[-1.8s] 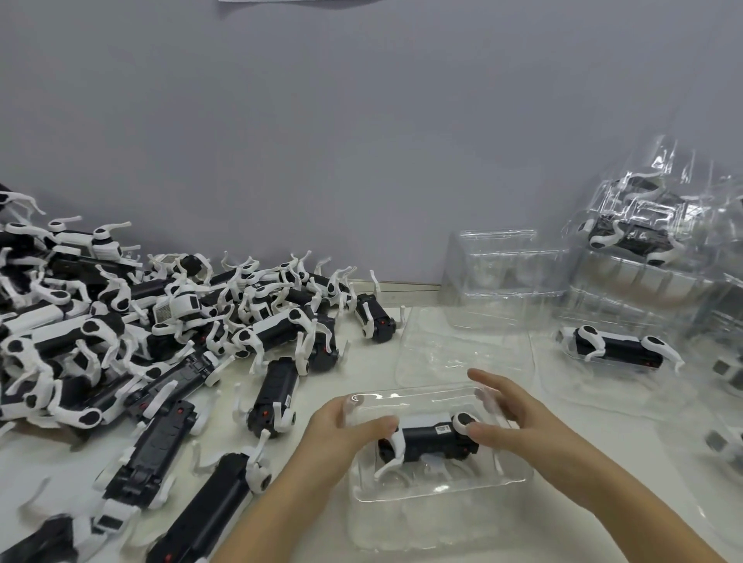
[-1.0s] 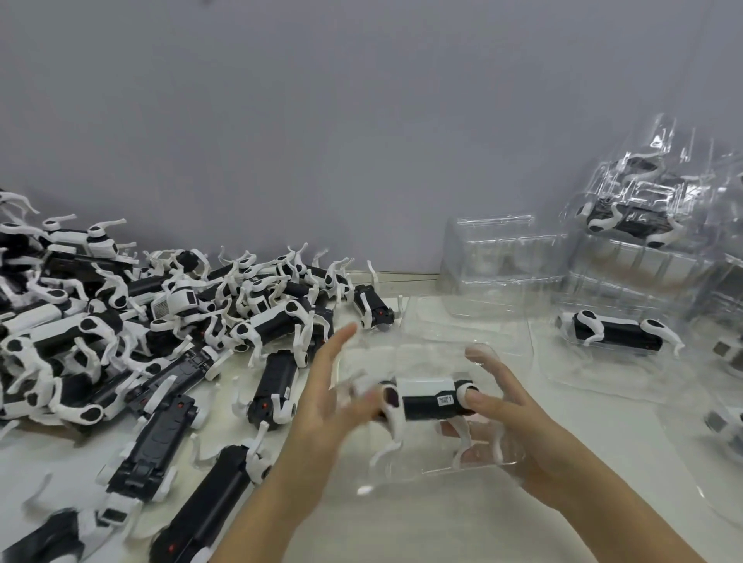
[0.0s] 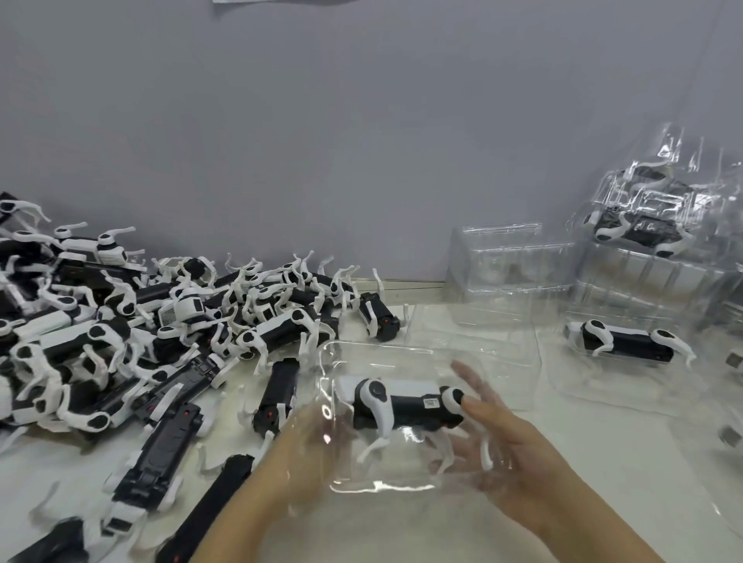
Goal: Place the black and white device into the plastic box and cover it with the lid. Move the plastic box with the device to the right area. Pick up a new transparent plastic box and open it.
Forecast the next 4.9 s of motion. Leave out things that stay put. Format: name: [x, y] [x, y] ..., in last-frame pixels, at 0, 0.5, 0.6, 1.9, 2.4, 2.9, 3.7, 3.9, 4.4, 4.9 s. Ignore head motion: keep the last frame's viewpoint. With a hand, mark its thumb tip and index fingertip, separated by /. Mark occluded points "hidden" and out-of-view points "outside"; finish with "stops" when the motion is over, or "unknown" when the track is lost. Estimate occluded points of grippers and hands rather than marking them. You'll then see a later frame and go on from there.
black and white robot dog: [406, 410] [416, 409] [416, 412] [456, 411] [585, 499] [708, 449] [741, 430] stops
clear plastic box: [409, 420] [419, 413] [422, 415] [472, 417] [578, 495] [706, 476] [733, 444] stops
flat clear plastic lid: [476, 366] [476, 366] [476, 366] [476, 366] [476, 366] [476, 366] [476, 366] [476, 366] [476, 366] [421, 344]
black and white robot dog: [378, 316] [378, 316] [378, 316] [378, 316] [378, 316] [378, 316] [378, 316] [378, 316] [378, 316] [357, 296]
left hand: [358, 398]/[351, 360] [401, 435]/[354, 364] [408, 425]/[355, 361] [471, 437]/[458, 402] [496, 519]/[472, 463] [681, 454]/[591, 401] [496, 377]/[440, 355] [439, 351]/[384, 349] [375, 380]/[362, 357] [365, 303]/[368, 311]
right hand: [449, 418]/[442, 362] [451, 419]/[472, 344] [450, 422]/[471, 348] [478, 494]/[424, 474] [707, 460]/[714, 414] outside outside [650, 417]/[652, 372] [445, 361]/[428, 340] [416, 350]/[399, 336]

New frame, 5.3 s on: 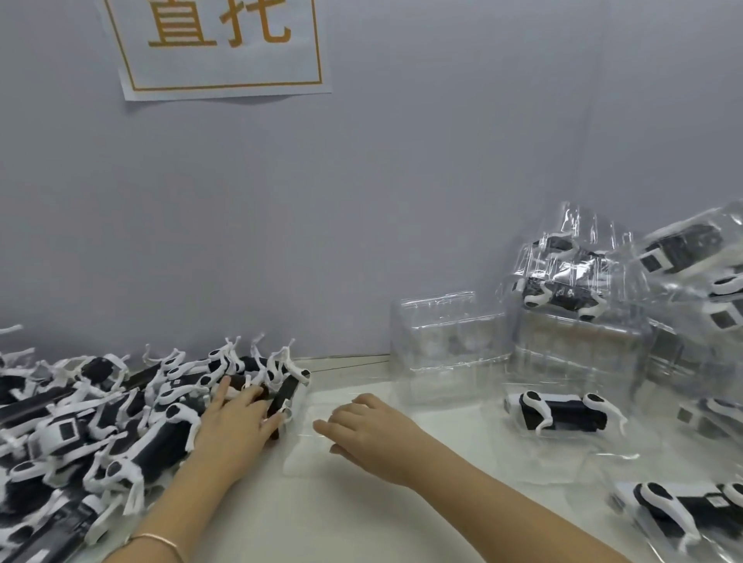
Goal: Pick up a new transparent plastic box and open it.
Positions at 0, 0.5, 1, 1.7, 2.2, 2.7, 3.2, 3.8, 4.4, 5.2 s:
clear plastic box: [453, 344] [453, 344] [442, 348] [344, 384] [367, 400] [381, 448] [381, 489] [422, 486] [420, 525] [305, 462]
stack of clear plastic boxes: [453, 331] [453, 331] [439, 334] [349, 365] [372, 360] [509, 282] [543, 364] [433, 450] [428, 473] [536, 451]
flat clear plastic lid: [342, 432] [345, 405] [337, 404] [337, 404] [337, 404] [337, 404] [337, 404] [337, 404] [337, 404] hidden
black and white robot dog: [282, 397] [261, 399] [259, 404] [257, 412] stops
left hand: [269, 414]/[283, 396] [237, 399]/[233, 403] [323, 361]/[318, 332] [341, 411]/[302, 432] [317, 433]/[322, 450] [301, 422]/[306, 424] [313, 453]/[291, 401] [335, 451]/[325, 428] outside [221, 512]/[232, 457]
right hand: [334, 448]/[321, 429] [354, 406]/[329, 377] [464, 345]/[451, 320] [396, 417]/[394, 369] [386, 418]/[360, 374] [490, 381]/[497, 334] [538, 438]/[534, 381] outside/[422, 534] outside/[438, 456] [563, 526]/[552, 432]

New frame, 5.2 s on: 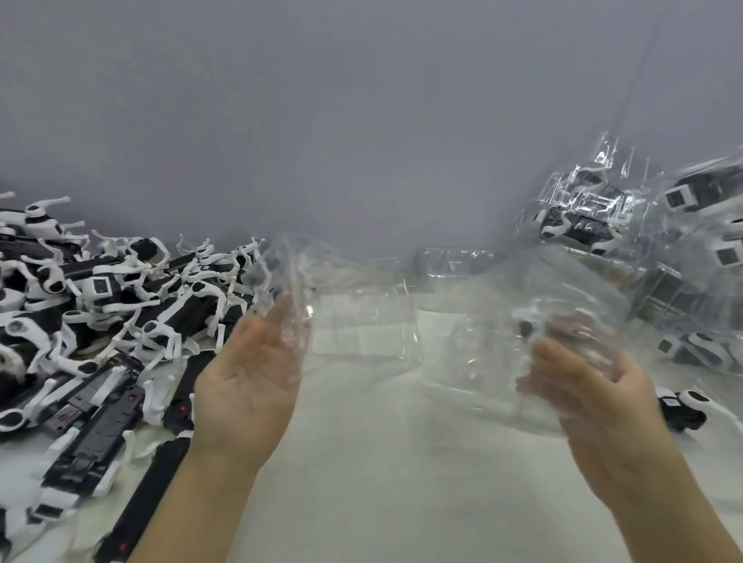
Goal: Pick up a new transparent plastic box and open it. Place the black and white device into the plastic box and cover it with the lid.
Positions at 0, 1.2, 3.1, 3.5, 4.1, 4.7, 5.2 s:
black and white robot dog: hidden hidden hidden hidden hidden [468, 302] [484, 299]
clear plastic box: [342, 308] [342, 380] hidden [359, 377] [359, 377] [359, 377] [404, 407]
stack of clear plastic boxes: [528, 342] [360, 279] [367, 280] stops
left hand: [283, 321]/[285, 297] [317, 416]/[276, 339] unknown
right hand: [543, 359]/[547, 310] [291, 237]/[293, 233] unknown

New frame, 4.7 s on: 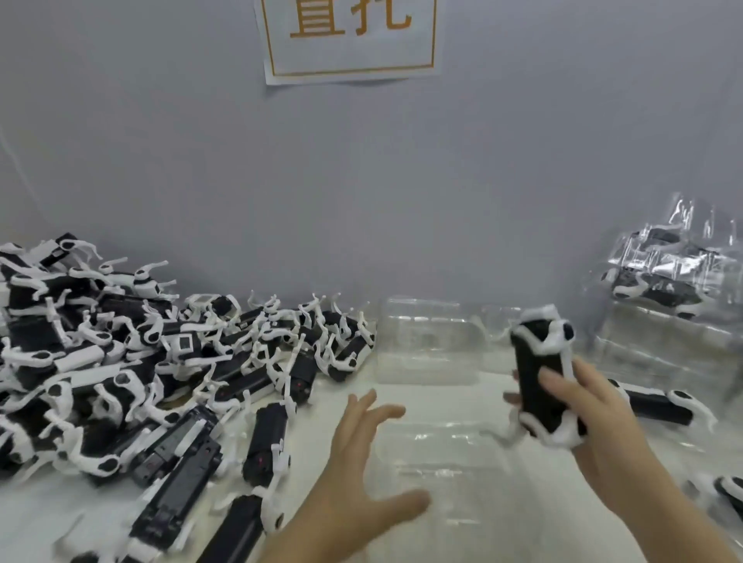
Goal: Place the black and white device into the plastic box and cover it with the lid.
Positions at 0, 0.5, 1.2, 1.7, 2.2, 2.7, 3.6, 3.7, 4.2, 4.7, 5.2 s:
black and white robot dog: [543, 377] [568, 380] [499, 416] [561, 398] [583, 434] [496, 379] [498, 431] [476, 447] [452, 486] [469, 494] [482, 463]
clear plastic box: [453, 488] [484, 496] [480, 493] [463, 509] [419, 474] [404, 503] [463, 500] [460, 514] [454, 514] [462, 509] [474, 479]
left hand: [438, 505]/[417, 410] [432, 546]/[433, 471] [453, 498]/[415, 394] outside/[393, 444] outside/[382, 447] [409, 524]/[337, 392] [444, 538]/[385, 406] [445, 535]/[385, 409] [439, 521]/[384, 411] [431, 445]/[406, 442] [443, 471]/[399, 394]
right hand: [541, 385]/[522, 354] [567, 375]/[544, 348] [489, 418]/[465, 383] [543, 410]/[538, 362] [564, 417]/[542, 400] [493, 388]/[492, 345] [504, 436]/[499, 376] [483, 444]/[472, 394] [445, 476]/[419, 444] [486, 465]/[489, 450] [506, 478]/[513, 405]

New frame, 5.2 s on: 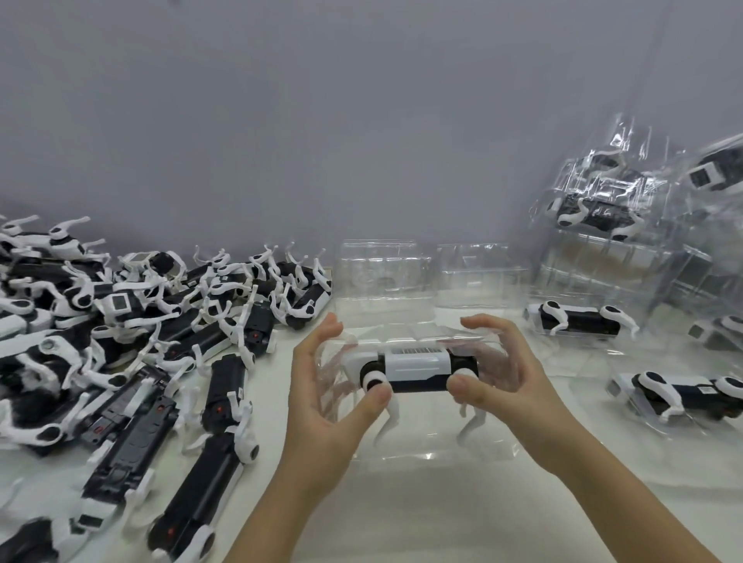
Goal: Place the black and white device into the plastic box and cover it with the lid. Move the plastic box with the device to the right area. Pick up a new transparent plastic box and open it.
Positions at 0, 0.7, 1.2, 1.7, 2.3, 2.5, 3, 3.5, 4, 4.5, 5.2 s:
black and white robot dog: [687, 396] [687, 396] [687, 396] [687, 396] [687, 396] [687, 396] outside outside stops
clear plastic box: [679, 420] [679, 420] [679, 420] [679, 420] [679, 420] [679, 420] outside outside stops
black and white robot dog: [416, 369] [413, 365] [437, 369] [459, 365] [566, 404] [582, 399] [707, 392] [717, 396] stops
clear plastic box: [418, 392] [413, 373] [463, 363] [454, 375] [550, 421] [567, 423] [695, 418] [702, 422] stops
black and white robot dog: [717, 169] [717, 169] [717, 169] [717, 169] [717, 169] [717, 169] [717, 169] [717, 169] [578, 373] [578, 365] [519, 368]
clear plastic box: [715, 167] [715, 167] [715, 167] [715, 167] [715, 167] [715, 167] [715, 167] [715, 167] [617, 372] [578, 365] [507, 361]
left hand: [393, 392]/[348, 326] [385, 346]/[361, 319] [374, 318]/[370, 248] [416, 340]/[395, 284] [542, 447]/[506, 369] [577, 430]/[500, 347] [714, 411]/[597, 329] [689, 410]/[593, 334] [563, 365]/[542, 350] unknown
right hand: [451, 391]/[459, 326] [433, 351]/[437, 323] [437, 374]/[393, 387] [479, 350]/[466, 368] outside outside outside outside outside unknown

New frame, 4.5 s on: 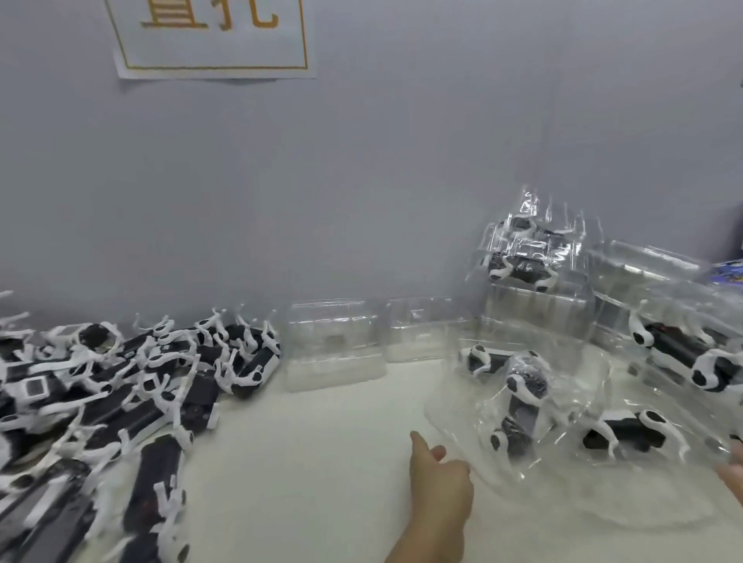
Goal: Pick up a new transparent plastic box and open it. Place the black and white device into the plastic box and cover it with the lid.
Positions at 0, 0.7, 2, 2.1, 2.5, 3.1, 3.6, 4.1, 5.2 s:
black and white robot dog: [522, 412] [464, 423] [467, 491] [471, 494] [437, 495] [490, 407] [478, 374] [506, 364] [379, 365]
clear plastic box: [522, 412] [452, 417] [327, 465] [329, 469] [321, 464] [409, 496] [462, 517] [457, 540] [373, 445]

